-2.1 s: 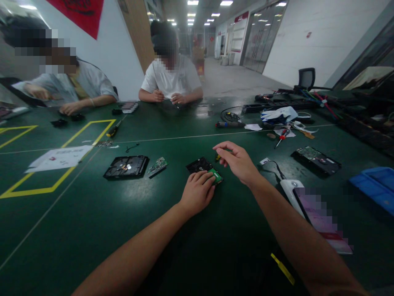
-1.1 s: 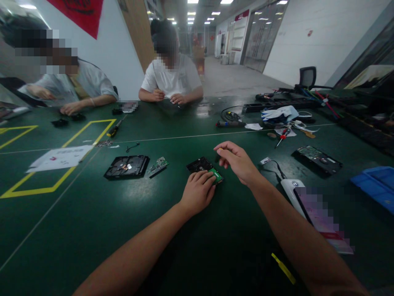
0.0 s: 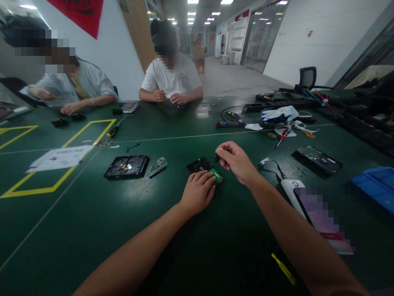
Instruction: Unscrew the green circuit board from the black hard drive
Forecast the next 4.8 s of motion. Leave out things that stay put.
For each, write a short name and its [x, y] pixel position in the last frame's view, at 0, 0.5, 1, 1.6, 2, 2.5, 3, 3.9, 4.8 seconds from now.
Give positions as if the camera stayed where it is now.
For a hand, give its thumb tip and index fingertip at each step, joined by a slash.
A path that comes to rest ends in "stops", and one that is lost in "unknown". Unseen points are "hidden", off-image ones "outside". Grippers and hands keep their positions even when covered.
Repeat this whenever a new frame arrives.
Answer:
right hand: [217, 149]/[218, 149] [219, 148]/[213, 149] [219, 150]/[215, 150] [218, 147]/[216, 150] [216, 148]/[210, 150] [216, 150]/[211, 153] [216, 150]/[213, 152] [218, 149]/[211, 151] [216, 149]/[217, 150]

